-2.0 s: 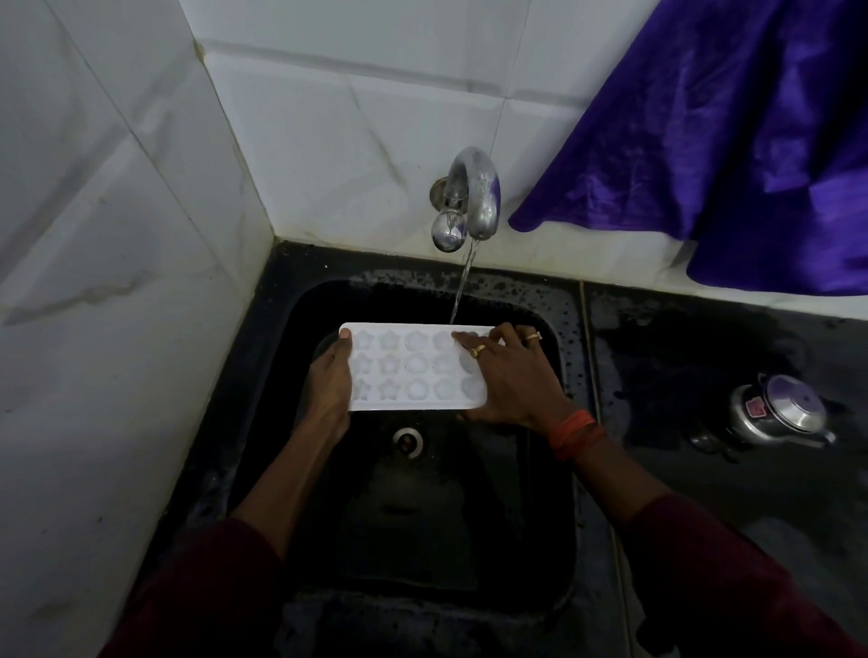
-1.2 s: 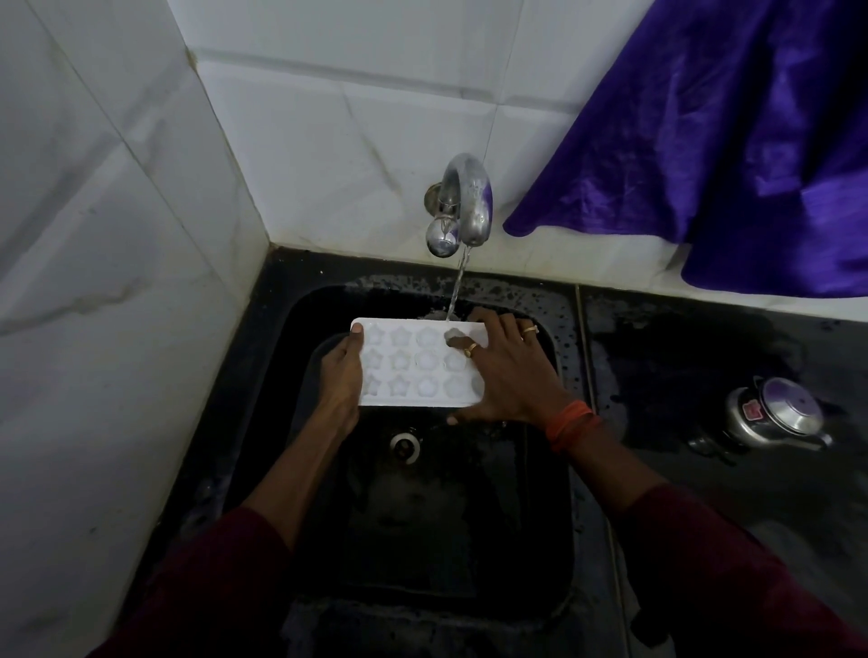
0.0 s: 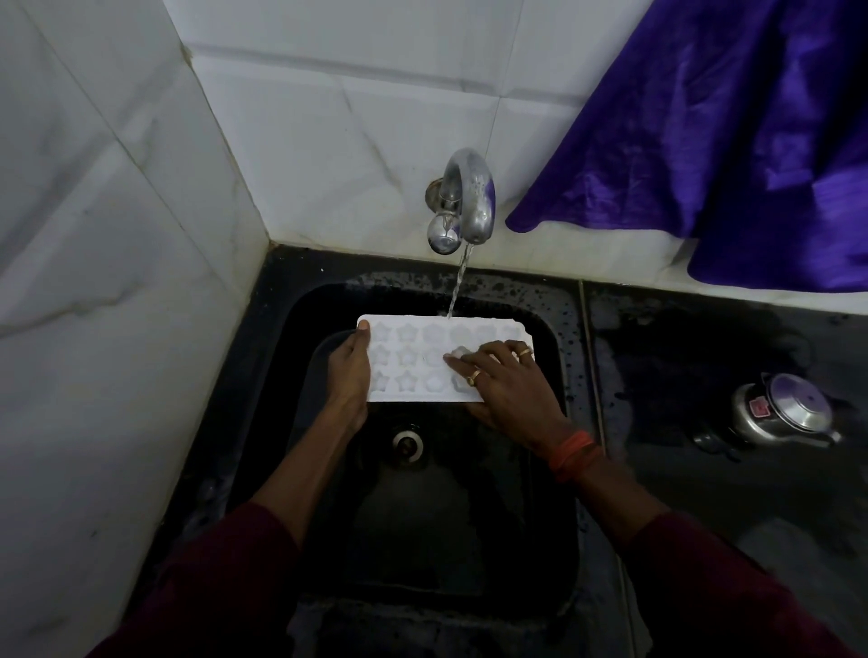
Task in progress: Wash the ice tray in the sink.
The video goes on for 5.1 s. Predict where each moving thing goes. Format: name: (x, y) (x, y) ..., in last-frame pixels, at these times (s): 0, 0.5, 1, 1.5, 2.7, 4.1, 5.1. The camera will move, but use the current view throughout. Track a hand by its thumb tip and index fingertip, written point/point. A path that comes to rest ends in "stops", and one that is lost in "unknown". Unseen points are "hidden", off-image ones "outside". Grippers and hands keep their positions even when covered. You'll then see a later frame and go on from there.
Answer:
white ice tray: (448, 360) (446, 363) (444, 367) (441, 367) (452, 364) (457, 369) (460, 373)
right hand: (453, 397)/(454, 352) (461, 412)/(460, 361) (458, 423)/(465, 367) (463, 404)/(465, 383) (462, 406)/(451, 381) (463, 420)/(446, 388) (455, 423)/(453, 365)

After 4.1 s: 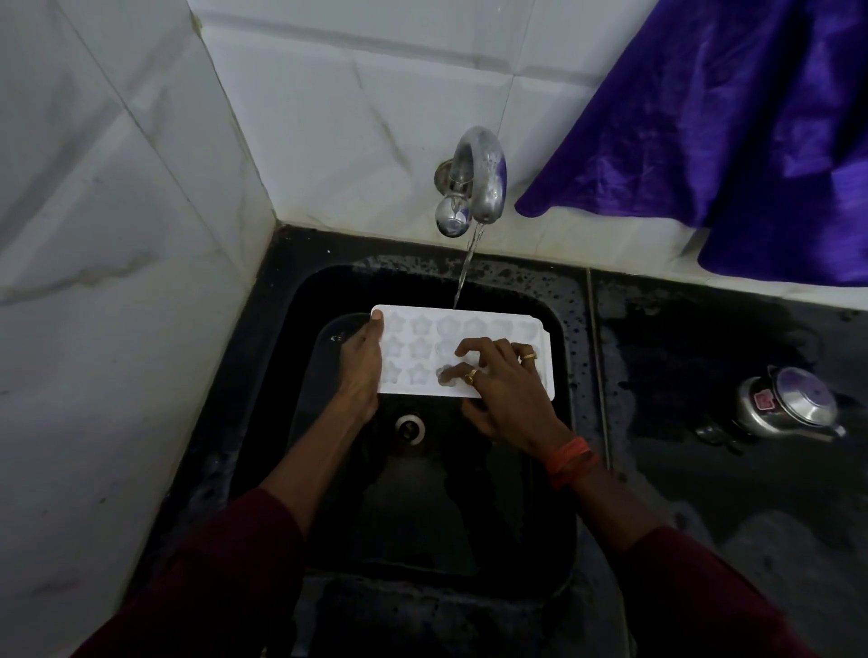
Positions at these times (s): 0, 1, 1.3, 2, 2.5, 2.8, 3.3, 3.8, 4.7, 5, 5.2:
white ice tray: (461, 353) (464, 357) (466, 365) (476, 362) (476, 358) (475, 358) (473, 359) (475, 361) (478, 370) stops
left hand: (379, 315)/(398, 329) (380, 318)/(399, 332) (383, 320)/(401, 337) (396, 317)/(412, 333) (397, 313)/(413, 330) (397, 314)/(413, 332) (398, 316)/(415, 332) (397, 318)/(413, 332) (394, 327)/(411, 341) stops
right hand: (465, 403)/(449, 371) (457, 406)/(457, 349) (447, 412)/(452, 361) (469, 213)/(456, 227) (461, 212)/(451, 223) (453, 222)/(450, 230) (455, 212)/(443, 221) (471, 280)/(467, 270) (455, 373)/(474, 349) (456, 370)/(466, 351) (466, 359)/(473, 343)

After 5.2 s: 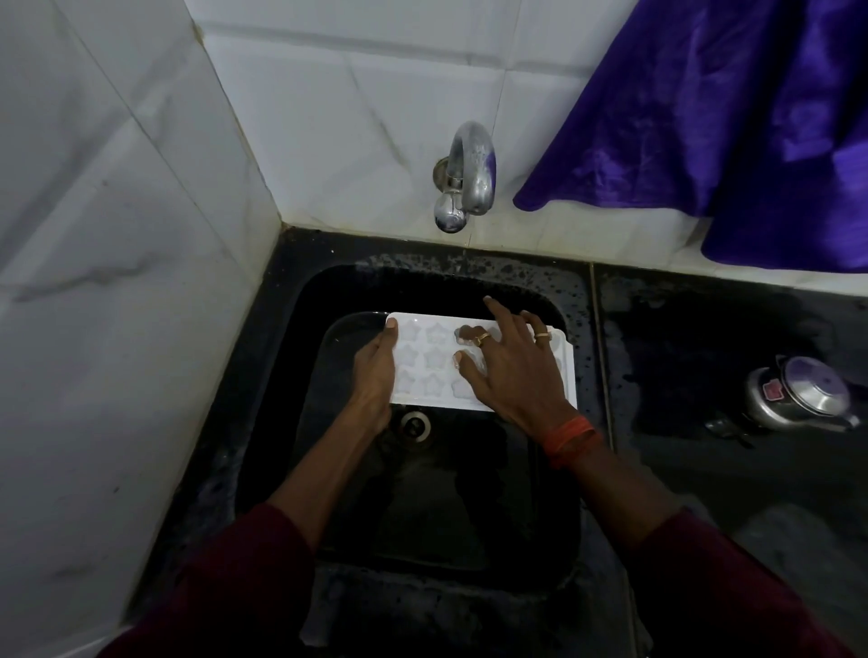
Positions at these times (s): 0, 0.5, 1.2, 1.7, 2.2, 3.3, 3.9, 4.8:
right hand: (466, 353)/(473, 337) (464, 355)/(460, 339) (450, 357)/(456, 346) (450, 357)/(449, 344) (443, 354)/(449, 348) (435, 391)/(443, 374) (431, 387)/(440, 368) (432, 405)/(446, 389)

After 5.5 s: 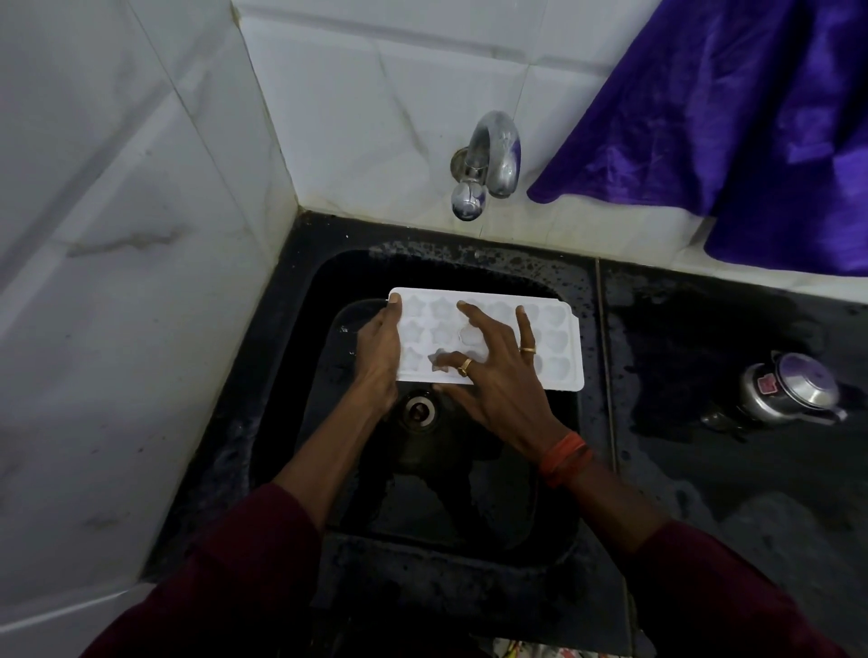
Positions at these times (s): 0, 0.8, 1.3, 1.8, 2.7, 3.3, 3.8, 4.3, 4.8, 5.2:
white ice tray: (487, 339) (482, 340) (485, 350) (485, 344) (482, 353) (491, 345) (485, 356) (485, 364) stops
left hand: (397, 297)/(418, 311) (393, 300)/(413, 314) (394, 312)/(413, 324) (388, 306)/(410, 319) (389, 317)/(405, 330) (394, 312)/(420, 322) (391, 321)/(412, 330) (390, 330)/(416, 342) stops
right hand: (436, 375)/(440, 356) (431, 373)/(439, 361) (423, 397)/(412, 368) (407, 383)/(412, 362) (400, 390)/(414, 353) (399, 385)/(414, 333) (394, 394)/(409, 343) (394, 400)/(415, 328) (395, 415)/(414, 330) (391, 396)/(411, 328)

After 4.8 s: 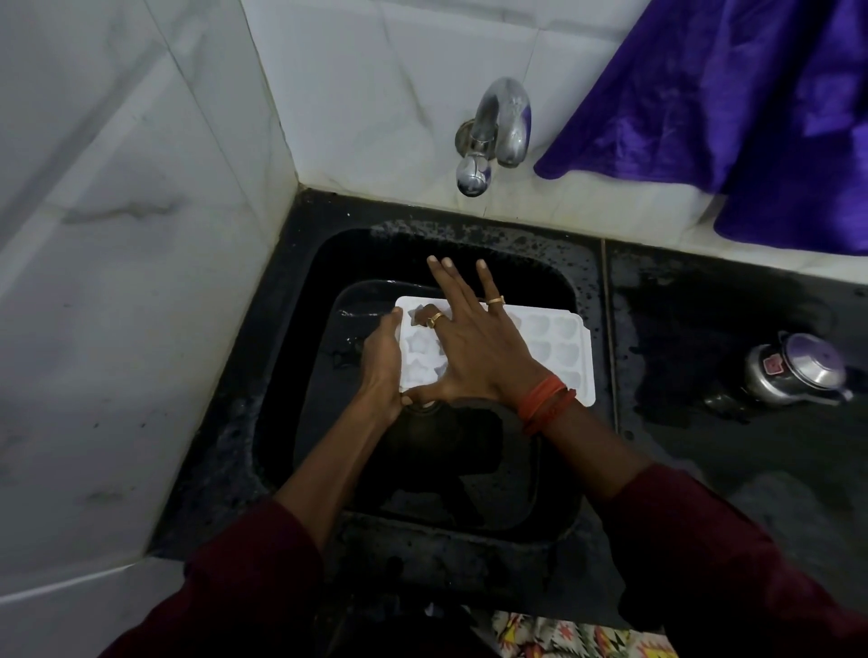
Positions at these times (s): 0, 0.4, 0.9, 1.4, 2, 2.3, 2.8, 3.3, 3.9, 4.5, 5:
white ice tray: (494, 350) (487, 347) (470, 338) (460, 339) (459, 340) (454, 355) (450, 382) (455, 365) (448, 379) (441, 365) (458, 384)
left hand: (399, 308)/(418, 323) (397, 309)/(420, 324) (375, 310)/(397, 319) (365, 315)/(396, 322) (365, 315)/(394, 324) (365, 331)/(395, 339) (374, 364)/(392, 375) (380, 338)/(405, 384) (374, 336)/(405, 395) (363, 329)/(394, 383) (381, 355)/(401, 391)
right hand: (400, 392)/(419, 308) (396, 373)/(416, 305) (423, 347)/(425, 300) (465, 343)/(486, 295) (471, 345)/(480, 301) (533, 345)/(546, 318) (530, 379)/(519, 387) (537, 353)/(519, 374) (522, 369)/(507, 388) (528, 355)/(508, 375) (554, 388)/(536, 392)

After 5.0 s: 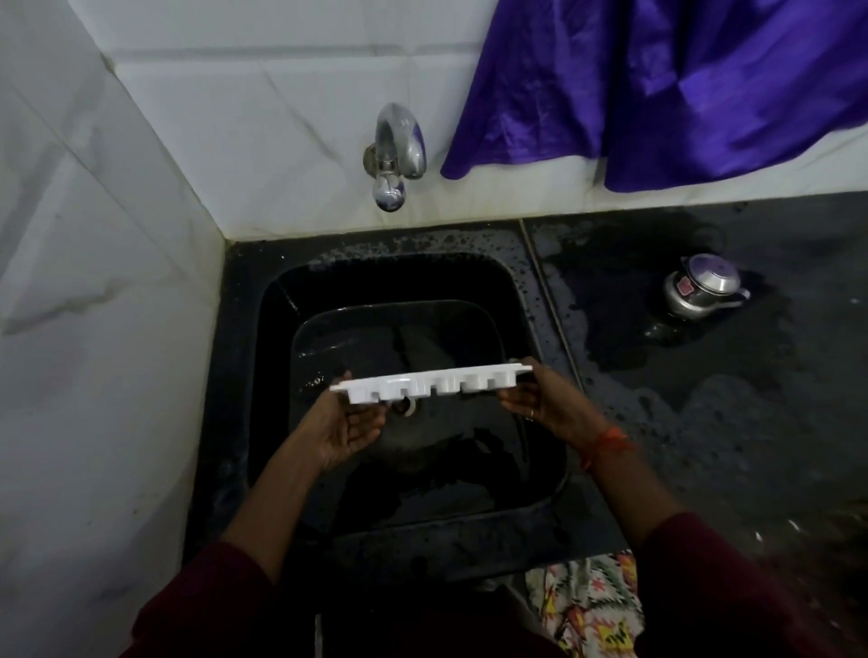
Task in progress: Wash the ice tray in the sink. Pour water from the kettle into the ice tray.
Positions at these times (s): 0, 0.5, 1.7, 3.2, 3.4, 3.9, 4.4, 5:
white ice tray: (431, 383) (599, 400) (675, 404) stops
small steel kettle: (701, 286) (701, 286) (734, 289) (766, 368) (753, 381) (739, 387) (741, 387) (746, 389)
left hand: (354, 377)/(381, 405) (512, 381)/(519, 379) (578, 372)/(582, 369) (597, 402)/(595, 401) stops
right hand: (517, 361)/(502, 369) (685, 391)/(675, 387) (759, 294)/(745, 299) (777, 355)/(768, 374) (756, 363)/(759, 381) (730, 367)/(742, 383) (732, 366)/(745, 384) (738, 369)/(747, 386)

